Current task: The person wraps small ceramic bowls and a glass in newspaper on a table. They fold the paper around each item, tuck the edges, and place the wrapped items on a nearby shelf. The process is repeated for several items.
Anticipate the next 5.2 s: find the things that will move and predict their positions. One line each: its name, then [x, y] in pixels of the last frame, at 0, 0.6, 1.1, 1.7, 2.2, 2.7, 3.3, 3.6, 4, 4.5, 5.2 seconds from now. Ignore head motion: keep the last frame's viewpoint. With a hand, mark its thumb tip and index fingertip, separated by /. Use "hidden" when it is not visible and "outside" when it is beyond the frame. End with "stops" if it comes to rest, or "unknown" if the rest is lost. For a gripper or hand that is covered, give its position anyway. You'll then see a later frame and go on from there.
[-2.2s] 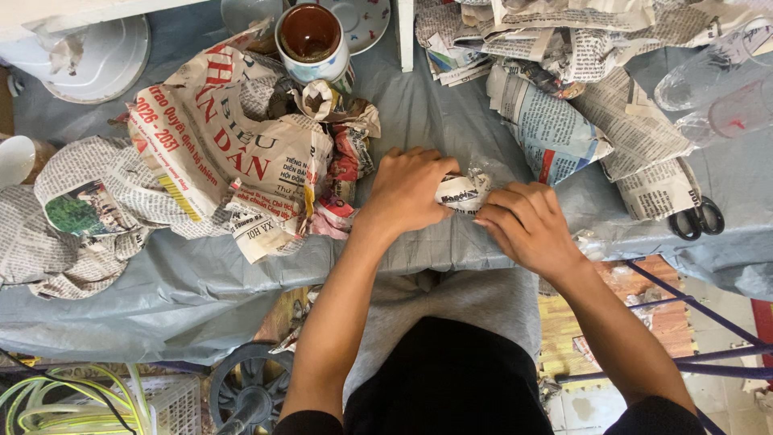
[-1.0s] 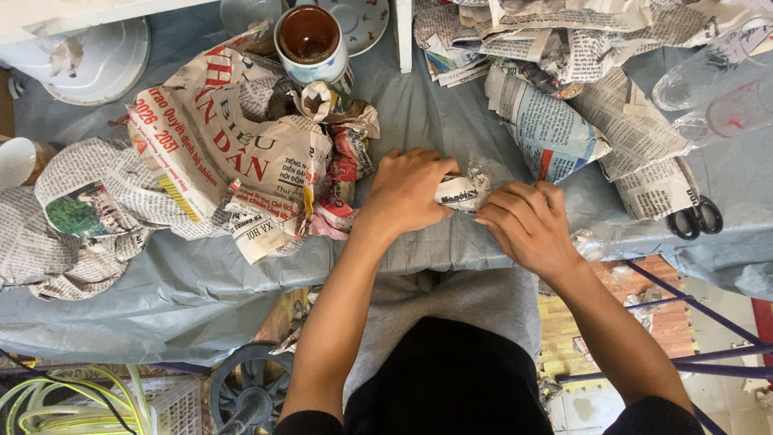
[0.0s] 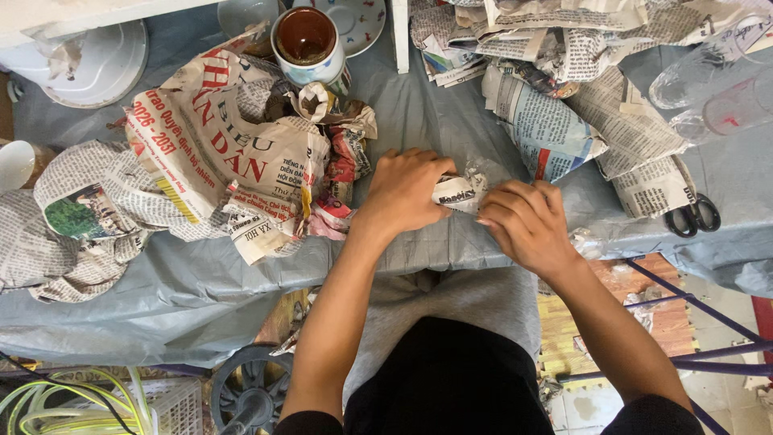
newspaper sheet with black-and-white photo: [447, 192] [448, 192] [448, 191] [447, 191] [449, 192] [449, 195] [454, 185] [452, 186] [455, 182] stops
left hand: [445, 212]/[449, 179] [447, 213]/[451, 177] [446, 212]/[452, 178] [447, 212]/[451, 179] [448, 208]/[450, 179] [446, 213]/[450, 181] [478, 196]/[483, 182] [470, 198]/[486, 182] [467, 192]/[490, 178] [469, 189]/[480, 170] [475, 187]/[478, 176]
right hand: [480, 216]/[486, 209] [487, 213]/[494, 207] [472, 236]/[486, 210] [477, 216]/[478, 205] [486, 203]/[495, 202] [491, 206]/[499, 200] [506, 179]/[503, 174] [500, 170]/[499, 166] [503, 166]/[501, 162] stops

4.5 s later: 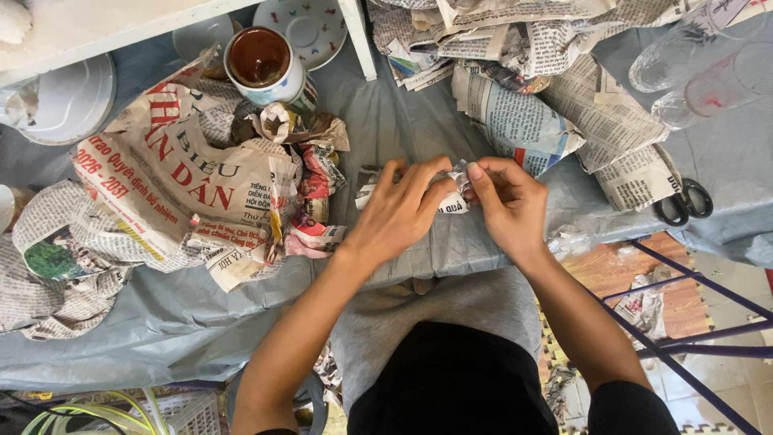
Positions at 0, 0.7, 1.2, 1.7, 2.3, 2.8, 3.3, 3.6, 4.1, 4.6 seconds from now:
newspaper sheet with black-and-white photo: [425, 191] [428, 193] [427, 193] [427, 195] [434, 198] [437, 198] [438, 199] [439, 199] [430, 200] [424, 200]
left hand: [438, 200]/[446, 181] [444, 198]/[445, 186] [442, 198]/[444, 189] [443, 201]/[445, 192] [437, 214]/[441, 204] [444, 195]/[438, 183] [443, 199]/[445, 187] [440, 199]/[444, 190] [452, 221]/[467, 201] [458, 222]/[464, 208]
right hand: [475, 171]/[474, 167] [478, 172]/[477, 170] [480, 173]/[479, 170] [480, 173]/[479, 170] [483, 178]/[480, 175] stops

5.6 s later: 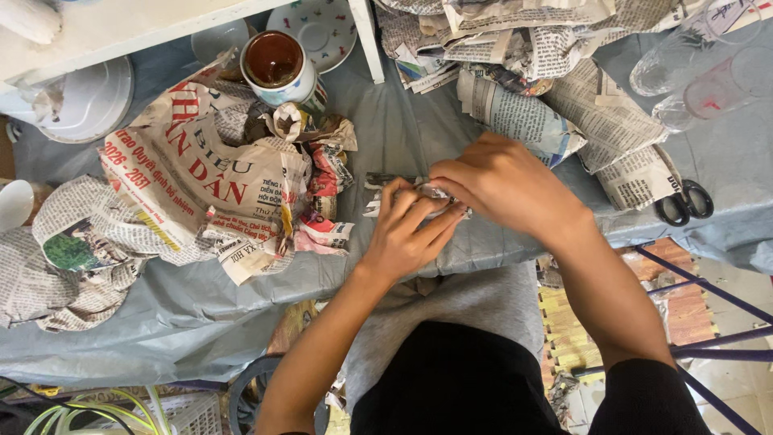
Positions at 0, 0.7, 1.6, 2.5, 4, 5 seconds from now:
newspaper sheet with black-and-white photo: [423, 197] [423, 194] [428, 199] [418, 223] [445, 243] [458, 248]
crumpled strip of clear tape: [436, 188] [439, 180] [607, 230] [577, 212] stops
left hand: [455, 218]/[460, 208] [455, 217]/[460, 207] [456, 218]/[463, 205] [431, 261]/[427, 242] [415, 265]/[394, 242] [393, 257]/[394, 259]
right hand: [437, 189]/[440, 178] [442, 170]/[437, 157] [681, 231]/[671, 234] [457, 254]/[451, 233] [478, 264]/[477, 220] [492, 260]/[498, 236]

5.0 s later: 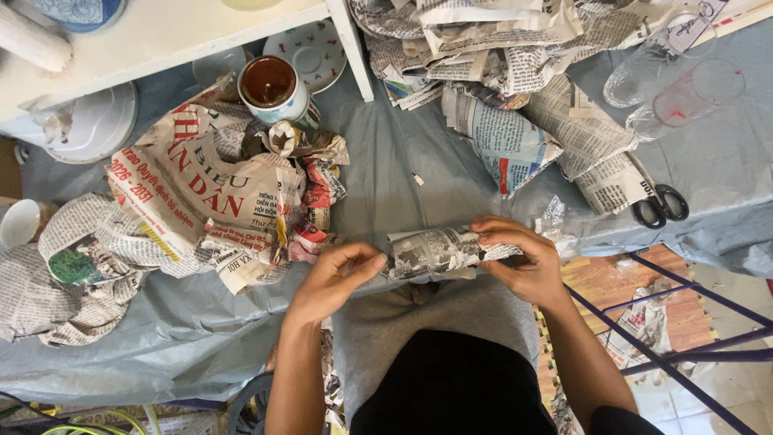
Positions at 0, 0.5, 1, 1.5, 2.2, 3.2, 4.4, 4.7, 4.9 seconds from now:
newspaper sheet with black-and-white photo: [444, 253] [449, 252] [452, 245] [451, 247] [445, 258] [440, 232] [412, 250] [388, 279] [390, 318]
small clear glass with red sticker: hidden hidden hidden hidden hidden hidden hidden [441, 222] [443, 241]
left hand: [383, 263]/[385, 266] [387, 268]/[375, 255] [386, 253]/[359, 243] [367, 253]/[359, 243] [377, 275]/[379, 229] [364, 260]/[353, 214] [370, 267]/[359, 236] [313, 298]/[284, 256] [305, 340]/[269, 294]
right hand: [478, 264]/[482, 240] [484, 264]/[491, 243] [491, 254]/[499, 247] [494, 254]/[502, 246] [482, 271]/[485, 237] [513, 223]/[500, 208] [418, 252]/[420, 202] [448, 237]/[438, 228] [450, 289]/[438, 241]

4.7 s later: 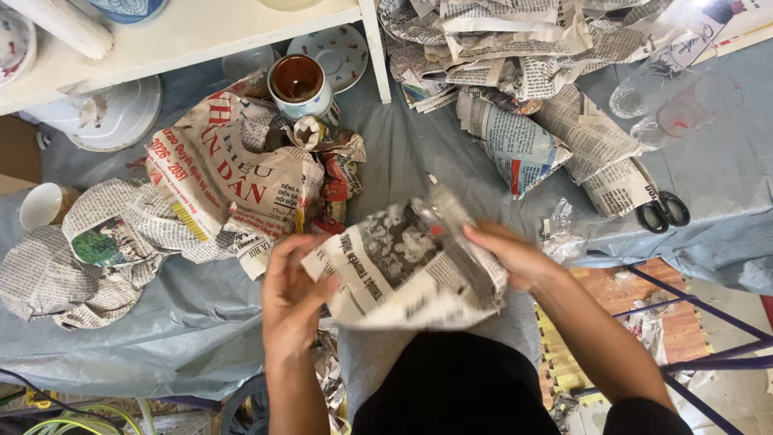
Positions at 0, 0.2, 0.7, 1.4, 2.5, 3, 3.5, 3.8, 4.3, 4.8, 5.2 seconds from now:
newspaper sheet with black-and-white photo: [405, 268] [406, 305] [354, 307] [405, 249] [437, 265] [441, 255] [464, 216] [453, 223] [443, 228] [431, 246] [420, 252]
small clear glass with red sticker: [452, 220] [454, 239] [481, 216] [461, 193] [393, 136] stops
left hand: [336, 281]/[311, 239] [328, 319]/[297, 273] [249, 348]/[206, 310] [337, 292]/[302, 262] [380, 317]/[383, 302] [303, 349]/[334, 277] [463, 293]/[464, 247] [449, 300]/[449, 256] [433, 297]/[424, 257] [403, 298]/[403, 282] [382, 282]/[378, 281]
right hand: [462, 231]/[450, 225] [463, 280]/[449, 238] [467, 237]/[465, 194] [436, 226]/[462, 151] [401, 175]/[426, 104] [501, 318]/[442, 259] [507, 270]/[489, 259] [524, 292]/[501, 246] [483, 263]/[514, 247] [489, 291]/[477, 275] [456, 245]/[455, 218]

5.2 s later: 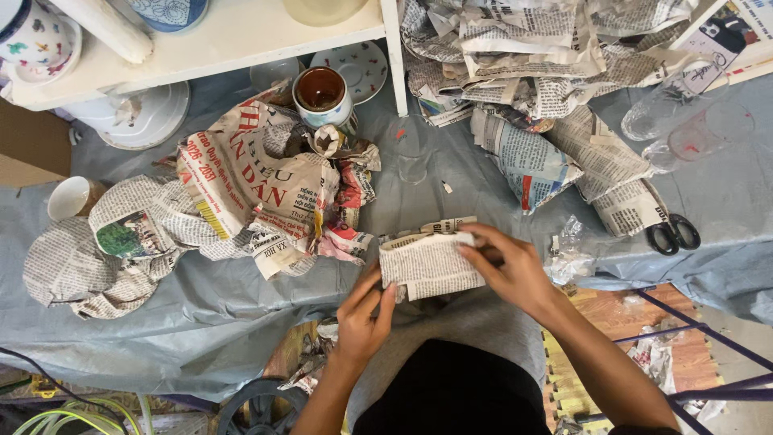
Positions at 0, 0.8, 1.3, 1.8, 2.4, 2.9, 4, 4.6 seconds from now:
newspaper sheet with black-and-white photo: [430, 260] [436, 243] [432, 240] [431, 255] [436, 265] [469, 222] outside outside
left hand: [392, 288]/[388, 286] [396, 271]/[397, 232] [403, 275]/[392, 236] [419, 275]/[405, 263] [408, 279]/[436, 259] [415, 264]/[421, 259] [422, 263]/[422, 255] [422, 261]/[421, 254]
right hand: [466, 255]/[466, 229] [407, 310]/[412, 245] [436, 299]/[420, 272] [462, 273]/[473, 257] [454, 295]/[446, 255] [518, 224]/[516, 218] outside [512, 196]/[552, 140]

